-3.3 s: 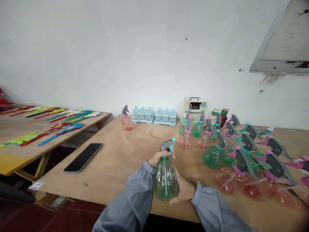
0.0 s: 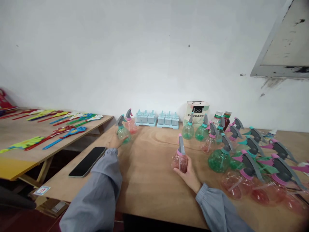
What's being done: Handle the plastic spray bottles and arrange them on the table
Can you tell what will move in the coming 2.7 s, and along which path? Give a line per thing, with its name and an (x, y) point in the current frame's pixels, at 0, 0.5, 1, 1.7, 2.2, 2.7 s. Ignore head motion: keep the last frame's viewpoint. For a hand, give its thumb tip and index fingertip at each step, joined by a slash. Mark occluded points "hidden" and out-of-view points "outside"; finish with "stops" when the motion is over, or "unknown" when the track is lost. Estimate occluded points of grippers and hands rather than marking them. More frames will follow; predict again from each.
pink spray bottle: (180, 159) (169, 162) (160, 159) (163, 170) (171, 171) (173, 171)
green spray bottle: (188, 130) (188, 130) (188, 128) (190, 152) (194, 157) (194, 157)
right hand: (175, 168)/(183, 156) (163, 175)/(170, 159) (183, 131)/(193, 129) (184, 158)/(195, 151) (188, 164)/(198, 156) (187, 164)/(198, 156)

